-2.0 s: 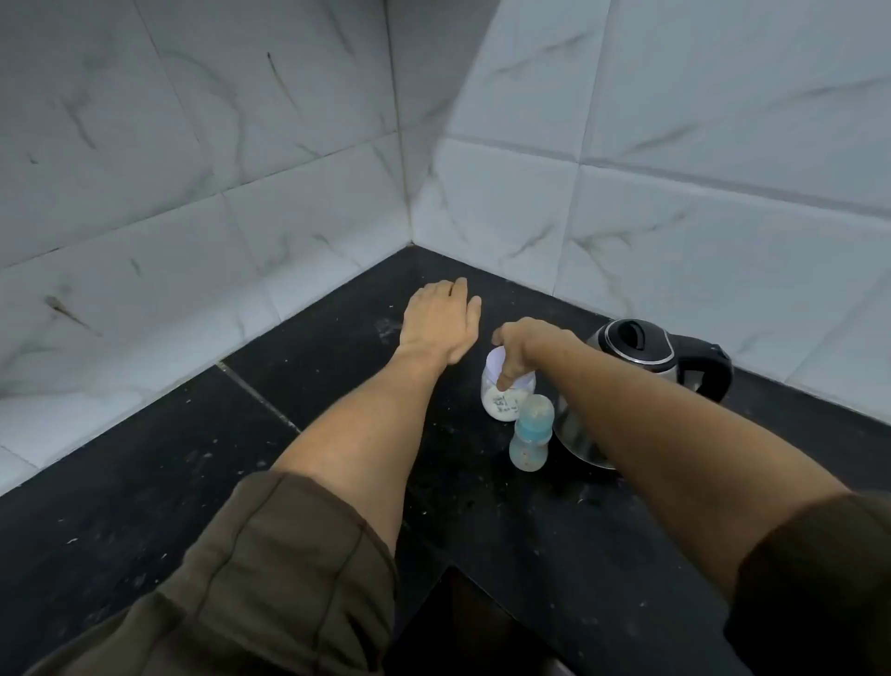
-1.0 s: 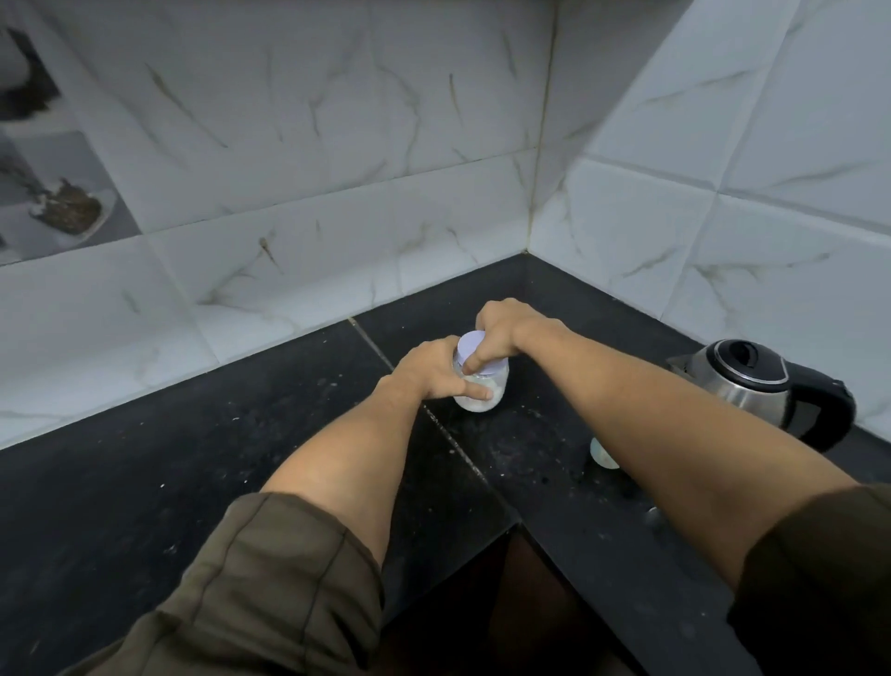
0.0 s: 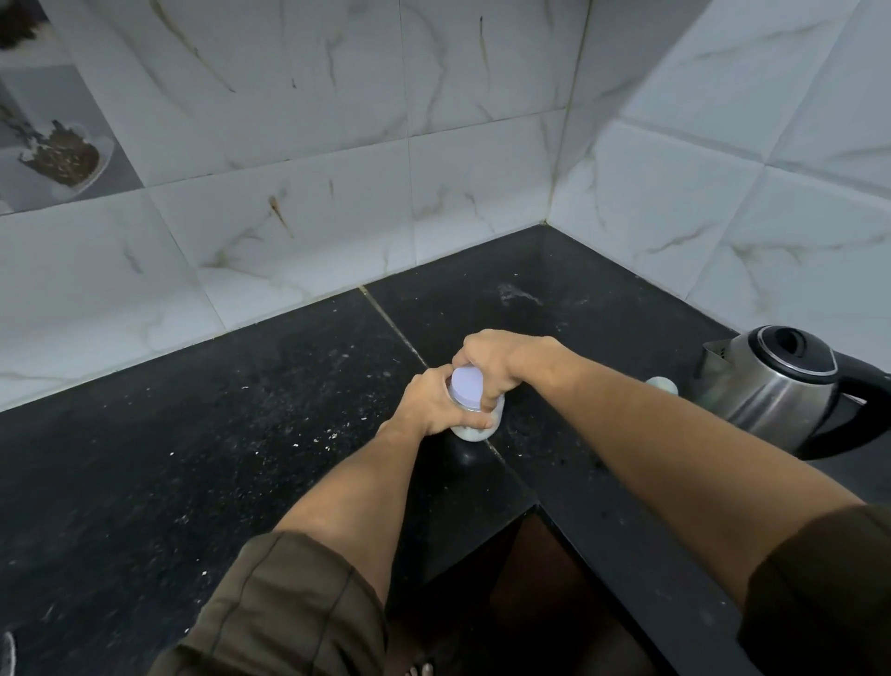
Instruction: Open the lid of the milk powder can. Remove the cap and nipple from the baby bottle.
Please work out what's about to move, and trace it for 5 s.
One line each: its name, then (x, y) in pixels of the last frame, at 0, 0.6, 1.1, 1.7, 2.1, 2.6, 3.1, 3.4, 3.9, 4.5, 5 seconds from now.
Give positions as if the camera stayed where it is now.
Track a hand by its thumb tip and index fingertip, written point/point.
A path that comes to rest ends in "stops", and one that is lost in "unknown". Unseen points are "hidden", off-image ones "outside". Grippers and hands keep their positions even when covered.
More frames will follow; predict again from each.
clear milk powder jar: (475, 417) (477, 415) (476, 415) (476, 415) (478, 414) (479, 412) (478, 401) (478, 399) (479, 399) (486, 404) (486, 404)
lavender jar lid: (472, 385) (474, 382) (474, 381) (472, 383) (473, 382) (474, 381) (482, 312) (494, 343) (495, 356) (505, 375) (505, 375)
left hand: (490, 427)/(466, 388) (490, 426)/(468, 383) (489, 426)/(470, 385) (489, 426)/(469, 385) (490, 426)/(468, 385) (491, 426)/(469, 387) (494, 425)/(466, 370) (484, 415)/(441, 350) (474, 419)/(447, 346) (576, 368)/(536, 279) (656, 423)/(612, 349)
right hand: (491, 412)/(473, 383) (477, 409)/(475, 371) (471, 408)/(476, 370) (488, 403)/(465, 370) (488, 407)/(465, 364) (487, 407)/(468, 363) (472, 338)/(479, 297) (493, 366)/(507, 341) (503, 383)/(512, 363) (604, 344)/(609, 332) (656, 417)/(642, 378)

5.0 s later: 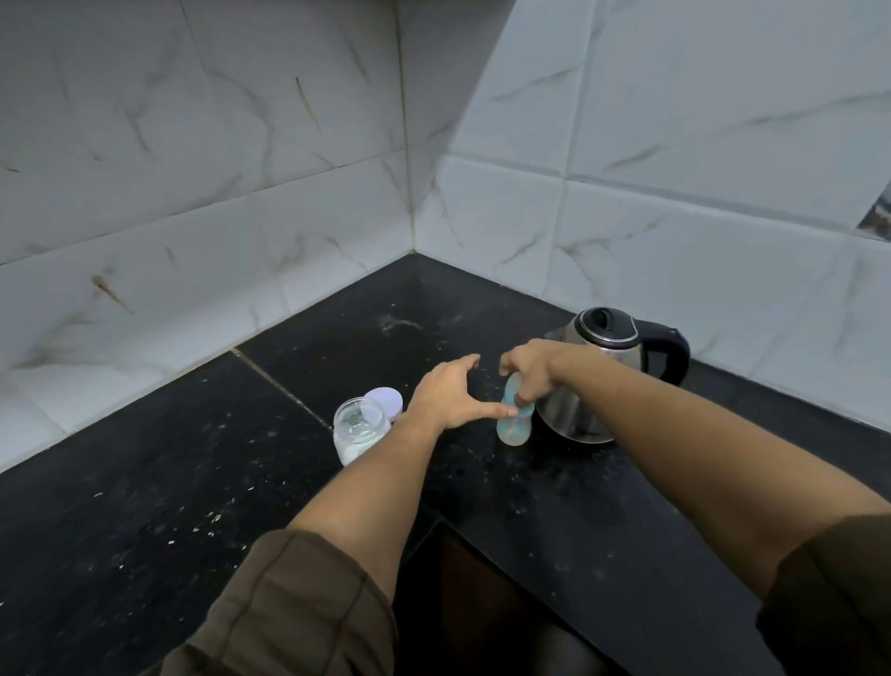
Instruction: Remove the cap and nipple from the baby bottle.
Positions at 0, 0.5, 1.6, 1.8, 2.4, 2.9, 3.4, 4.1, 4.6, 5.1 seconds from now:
clear baby bottle: (514, 424) (494, 414) (479, 409) (489, 405) (491, 407) (481, 395) (469, 391) stops
clear dome bottle cap: (517, 386) (501, 372) (542, 450) (546, 472) (553, 487) stops
bottle nipple with blue ring: (518, 401) (497, 390) (480, 379) (491, 372) (494, 377) (486, 363) (469, 358) stops
left hand: (517, 413)/(475, 357) (518, 409)/(491, 386) (497, 394)/(473, 378) (507, 388)/(480, 370) (510, 393)/(481, 371) (510, 385)/(479, 359) (489, 386)/(469, 370) (487, 386)/(471, 365) (483, 386)/(462, 364) (484, 388)/(462, 365)
right hand: (520, 408)/(506, 376) (492, 391)/(505, 376) (560, 464)/(545, 438) (560, 488)/(546, 458) (533, 462)/(534, 427) (472, 370)/(503, 365) (462, 375)/(474, 352) (465, 368)/(489, 355) (477, 381)/(453, 346) (478, 375)/(457, 346)

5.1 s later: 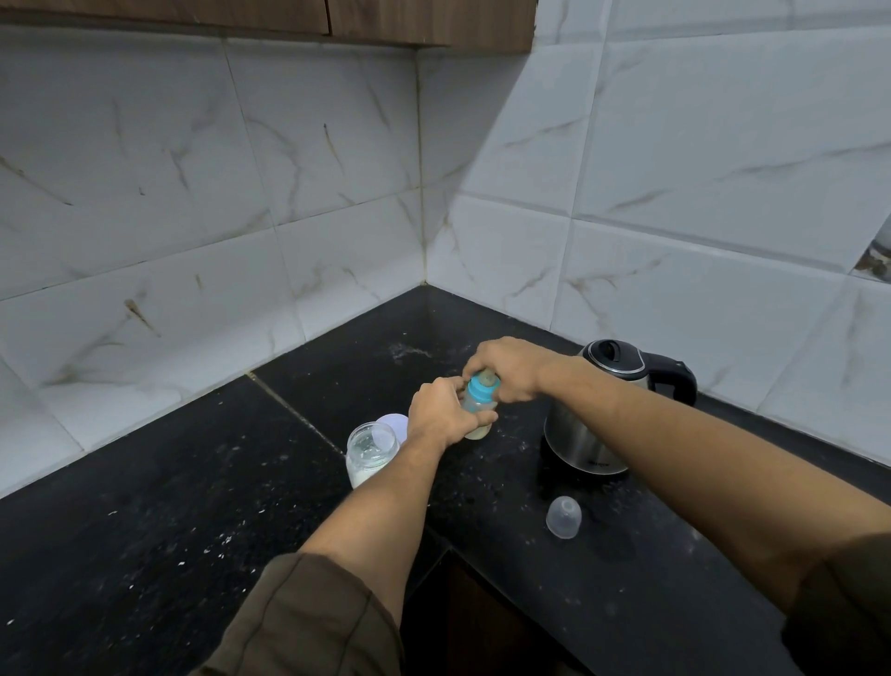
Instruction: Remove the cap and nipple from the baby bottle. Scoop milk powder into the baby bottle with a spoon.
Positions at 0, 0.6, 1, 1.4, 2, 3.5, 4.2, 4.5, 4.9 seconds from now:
clear milk powder jar: (370, 454) (370, 454) (370, 454) (370, 454) (370, 454) (370, 454) (370, 454) (377, 463) (374, 409)
clear baby bottle: (476, 417) (471, 418) (469, 418) (468, 417) (471, 417) (475, 446) stops
bottle nipple with blue ring: (483, 385) (475, 384) (472, 386) (472, 386) (473, 382) (522, 527) stops
left hand: (494, 415)/(473, 393) (490, 413)/(469, 396) (489, 414)/(464, 393) (490, 415)/(466, 394) (489, 420)/(467, 397) (497, 455)/(454, 420) (389, 447)/(344, 384) (386, 492)/(366, 433) (403, 435)/(369, 387)
right hand: (489, 402)/(469, 373) (475, 397)/(471, 365) (479, 395)/(464, 371) (481, 393)/(468, 378) (482, 394)/(469, 372) (520, 528)/(511, 491) (429, 400)/(415, 408) (406, 418)/(385, 427) (402, 409)/(398, 412)

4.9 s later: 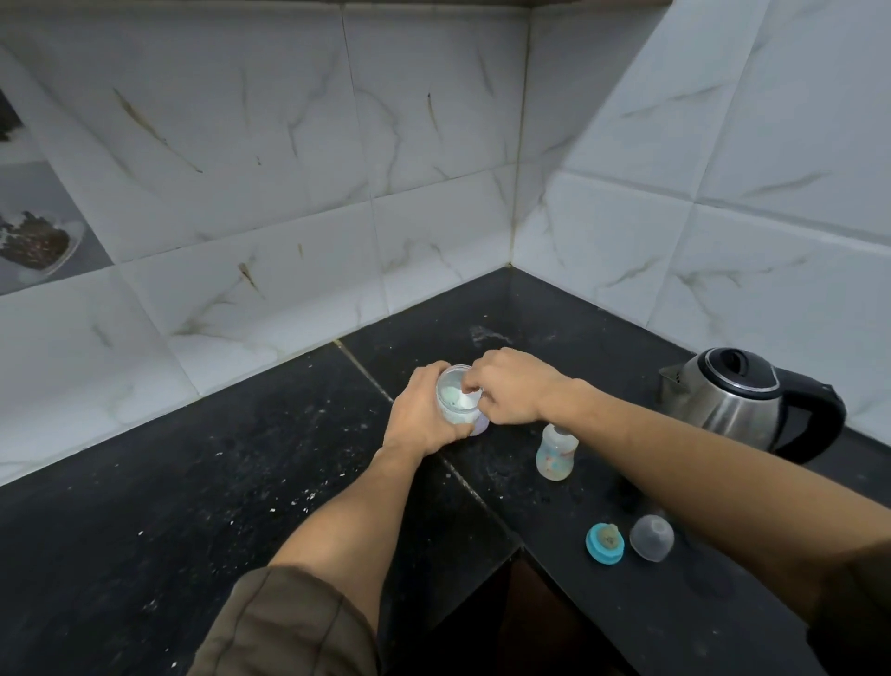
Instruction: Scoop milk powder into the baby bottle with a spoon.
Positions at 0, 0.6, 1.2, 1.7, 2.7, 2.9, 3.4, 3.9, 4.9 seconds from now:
clear milk powder jar: (458, 396) (480, 352) (485, 330) (479, 325) (508, 340) (512, 343) (508, 340) (486, 336) (488, 345)
small pale green measuring scoop: hidden hidden hidden hidden hidden hidden (508, 337) (494, 335) (492, 347)
left hand: (485, 426)/(454, 372) (488, 374)/(468, 326) (492, 363)/(475, 309) (501, 356)/(470, 302) (523, 367)/(507, 310) (527, 370)/(516, 314) (526, 368)/(505, 311) (502, 365)/(473, 313) (505, 372)/(477, 318)
right hand: (488, 400)/(482, 401) (478, 391)/(491, 386) (478, 369)/(486, 369) (476, 342)/(485, 351) (552, 341)/(545, 340) (544, 336)/(539, 337) (527, 338)/(520, 340) (533, 334)/(519, 335) (516, 345)/(509, 342)

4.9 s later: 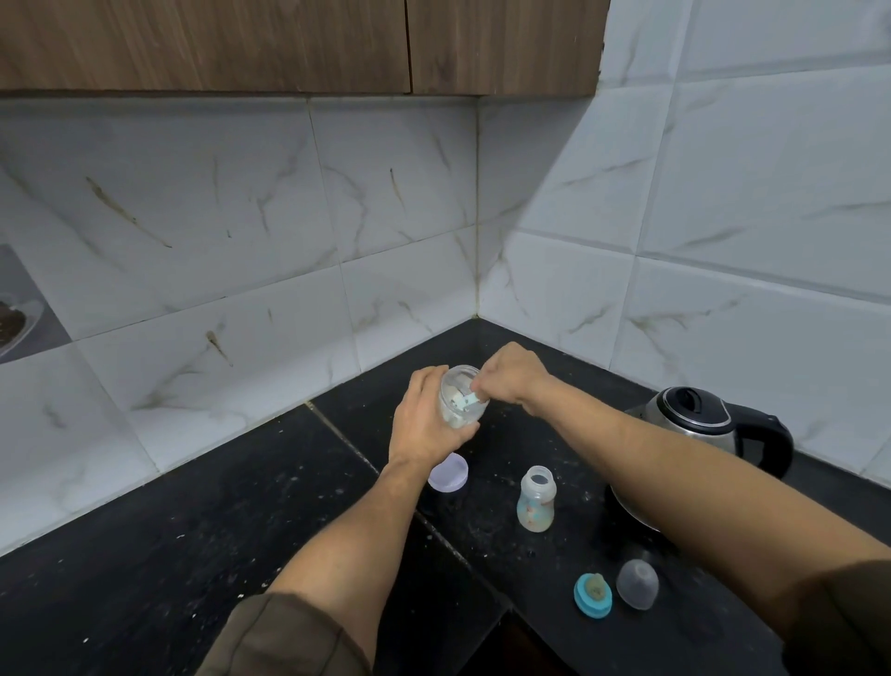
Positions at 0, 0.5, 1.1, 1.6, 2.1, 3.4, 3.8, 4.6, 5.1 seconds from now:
clear milk powder jar: (461, 397) (452, 408) (445, 445) (446, 465) (441, 504) stops
clear baby bottle: (536, 499) (536, 499) (536, 499) (536, 499) (536, 499) (541, 489) (545, 470) (545, 475) (537, 497)
small pale green measuring scoop: (465, 399) (469, 402) (459, 432) (461, 441) (475, 446) (560, 450) (556, 447) (560, 437) (560, 432)
left hand: (479, 423)/(448, 372) (476, 435)/(443, 385) (469, 467)/(437, 420) (470, 490)/(438, 441) (468, 530)/(432, 475) (560, 496)/(536, 464) (566, 475)/(543, 445) (563, 483)/(540, 453) (568, 508)/(526, 458)
right hand: (488, 395)/(481, 393) (501, 403)/(492, 396) (497, 431)/(487, 432) (497, 438)/(486, 435) (510, 444)/(501, 439) (599, 453)/(586, 448) (588, 453)/(577, 452) (597, 439)/(585, 436) (594, 430)/(583, 428)

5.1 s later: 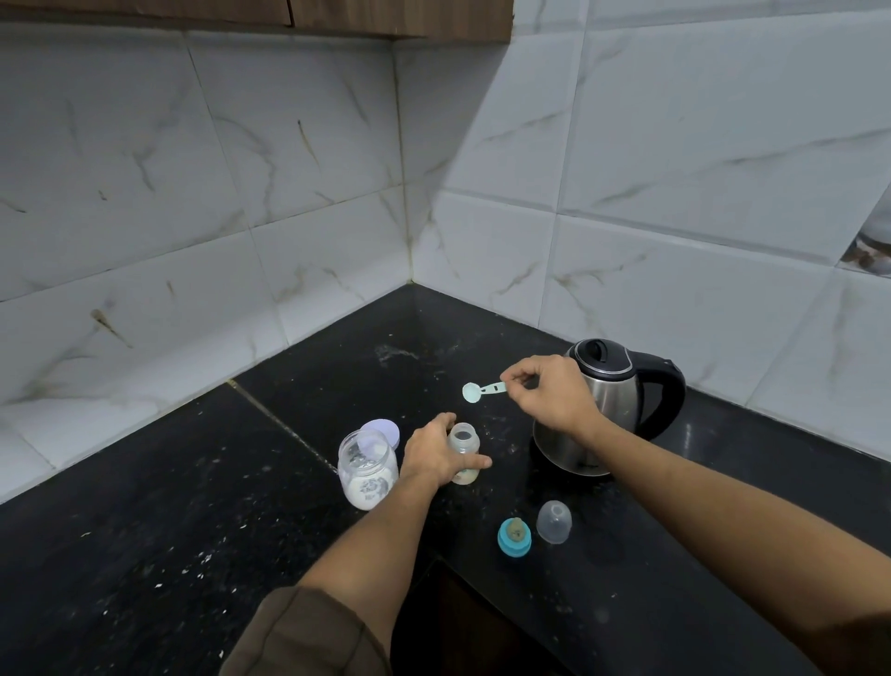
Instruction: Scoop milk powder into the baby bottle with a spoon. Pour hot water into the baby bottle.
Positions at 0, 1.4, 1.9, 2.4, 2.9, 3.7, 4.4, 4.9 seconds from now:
clear baby bottle: (464, 454) (464, 453) (464, 453) (464, 453) (464, 453) (464, 453) (469, 440) (478, 422)
small pale green measuring scoop: (483, 390) hidden (369, 454) stops
steel electric kettle with black handle: (592, 406) (592, 406) (592, 406) (592, 406) (598, 411) (585, 408) (554, 406) (568, 393)
left hand: (491, 461)/(454, 419) (351, 351)/(341, 347) (370, 334)/(363, 331) (531, 381)/(495, 350) (598, 403)/(556, 384) (521, 419)/(473, 380) (482, 451)/(466, 431) (491, 433)/(476, 412)
right hand: (511, 386)/(501, 385) (373, 444)/(376, 441) (393, 403)/(395, 412) (592, 340)/(594, 328) (616, 349)/(638, 364) (609, 340)/(636, 373) (542, 325)/(569, 343) (532, 310)/(562, 327)

